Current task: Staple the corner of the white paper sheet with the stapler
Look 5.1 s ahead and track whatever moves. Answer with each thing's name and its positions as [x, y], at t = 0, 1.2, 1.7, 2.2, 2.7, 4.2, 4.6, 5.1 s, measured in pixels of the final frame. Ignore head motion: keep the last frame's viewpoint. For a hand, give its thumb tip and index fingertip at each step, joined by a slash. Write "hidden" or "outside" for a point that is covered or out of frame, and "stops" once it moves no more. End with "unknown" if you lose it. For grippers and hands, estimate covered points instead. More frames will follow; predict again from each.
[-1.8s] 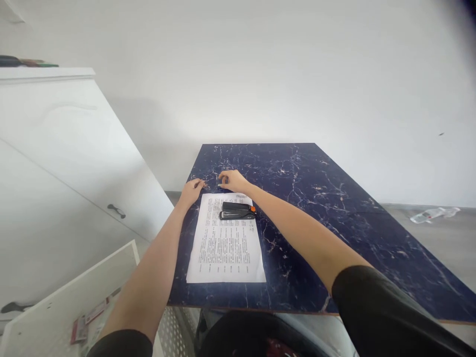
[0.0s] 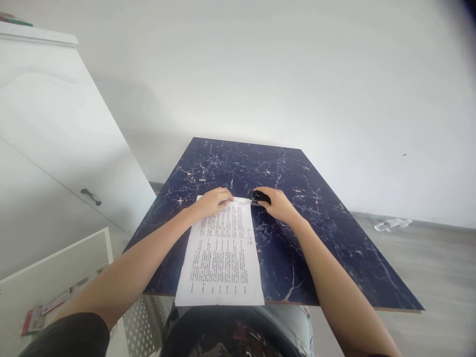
white printed paper sheets: [222, 250] [236, 242] stops
left hand: [228, 201]/[234, 203] [235, 207]/[242, 205] [241, 212]/[250, 205] [242, 213]/[253, 207] stops
right hand: [260, 201]/[252, 191] [256, 229]/[239, 219] [258, 225]/[248, 224] [262, 191]/[260, 193] [260, 191]/[263, 201] [255, 189]/[256, 194] [253, 191]/[255, 195] [257, 187]/[258, 197]

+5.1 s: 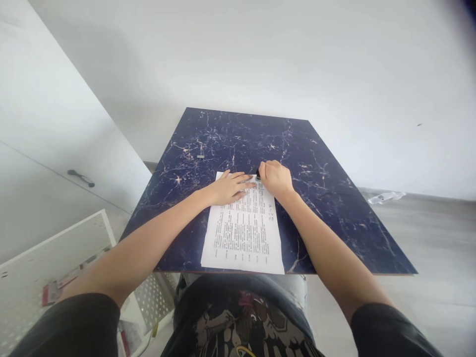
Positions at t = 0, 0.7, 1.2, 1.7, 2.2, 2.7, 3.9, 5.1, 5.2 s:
black stapler with orange button: [265, 174] [281, 171] [283, 173] [259, 169] [256, 176] [257, 179] [255, 178] [254, 164] [252, 165]
white printed paper sheets: [242, 222] [243, 222] [244, 219] [246, 214] [246, 206] stops
left hand: [246, 193]/[257, 186] [245, 193]/[255, 187] [242, 189]/[249, 183] [247, 199]/[249, 179] [246, 198]/[243, 171] [245, 191]/[244, 172] [235, 184]/[241, 181] [207, 151]/[232, 154] [207, 152]/[233, 157]
right hand: [263, 164]/[262, 174] [281, 159]/[280, 172] [278, 175]/[279, 173] [257, 170]/[255, 157] [253, 177]/[246, 163] [278, 159]/[267, 167] [271, 173]/[269, 181] [265, 170]/[258, 163] [265, 174]/[255, 166]

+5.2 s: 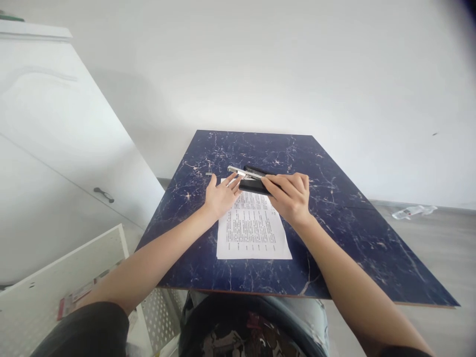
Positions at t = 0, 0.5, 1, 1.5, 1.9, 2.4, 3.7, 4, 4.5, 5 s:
black stapler with orange button: [257, 181] [257, 180] [255, 192] stops
small silver staple strip: [209, 175] [209, 175] hidden hidden hidden hidden [233, 188] [234, 189] [233, 188] [230, 182]
small silver staple strip: hidden [224, 183] [221, 178] [258, 176] [279, 176] [300, 175] hidden [301, 173] stops
left hand: [214, 170]/[239, 174] [217, 172]/[230, 173] [223, 171]/[224, 171] [253, 205]/[251, 184] [245, 199]/[249, 186] [207, 176]/[210, 172] [235, 191]/[238, 187] [236, 193]/[239, 190] [234, 192]/[235, 189] [232, 180]/[232, 179]
right hand: [269, 190]/[259, 182] [270, 187]/[261, 181] [257, 198]/[258, 191] [245, 210]/[240, 201] [251, 201]/[246, 200] [301, 177]/[300, 173] [289, 178]/[284, 178] [279, 182]/[274, 180] [275, 185]/[270, 182] [274, 185]/[269, 183]

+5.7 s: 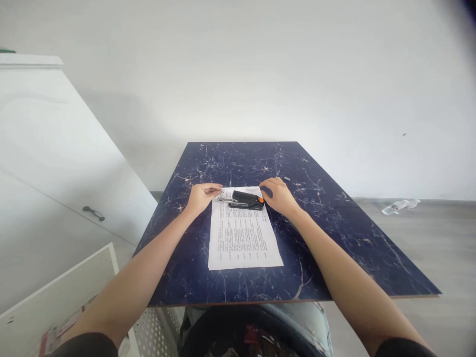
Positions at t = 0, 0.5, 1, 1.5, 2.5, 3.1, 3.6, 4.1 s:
black stapler with orange button: [246, 200] [246, 200] [246, 200] [248, 199] [247, 200] [254, 201] [281, 204] [316, 209]
white printed paper sheets: [242, 228] [242, 228] [242, 228] [242, 228] [242, 228] [253, 232] [282, 235] [315, 238]
left hand: [223, 192]/[222, 190] [226, 201]/[226, 198] [225, 202]/[226, 201] [219, 200]/[220, 197] [234, 204]/[236, 197] [215, 195]/[223, 194] [220, 198]/[226, 199] [239, 208]/[232, 209]
right hand: [264, 191]/[259, 189] [263, 192]/[258, 190] [263, 192]/[258, 190] [255, 209]/[253, 198] [255, 210]/[253, 198] [259, 209]/[259, 204] unknown

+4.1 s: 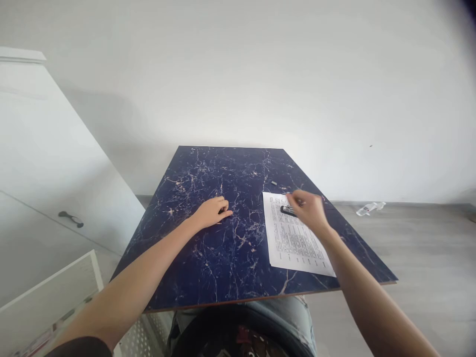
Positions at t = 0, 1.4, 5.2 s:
left hand: [230, 211]/[223, 212] [218, 204]/[227, 208] [288, 330]/[285, 337]
right hand: [286, 197]/[289, 204] [252, 213]/[260, 224] [231, 189]/[237, 194]

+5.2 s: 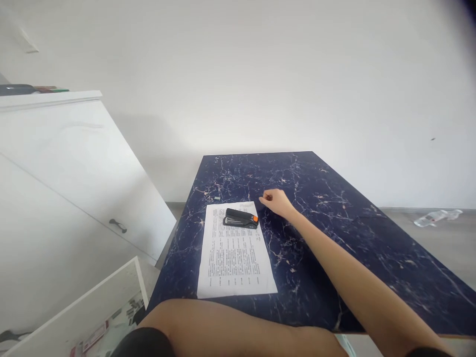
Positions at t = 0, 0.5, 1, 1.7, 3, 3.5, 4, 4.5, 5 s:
black stapler with orange button: [241, 218] [241, 218] [241, 218] [241, 221] [312, 204] [307, 210] [306, 209] [301, 209] [299, 210]
white printed paper sheets: [234, 249] [234, 249] [234, 249] [234, 249] [279, 257] [279, 259] stops
right hand: [262, 199]/[268, 204] [266, 208]/[272, 211] [266, 208]/[271, 211] [238, 225]/[235, 211] [310, 204]/[302, 194] [302, 212]/[292, 203] [306, 196]/[297, 200] [300, 197]/[295, 206] [297, 200]/[297, 209]

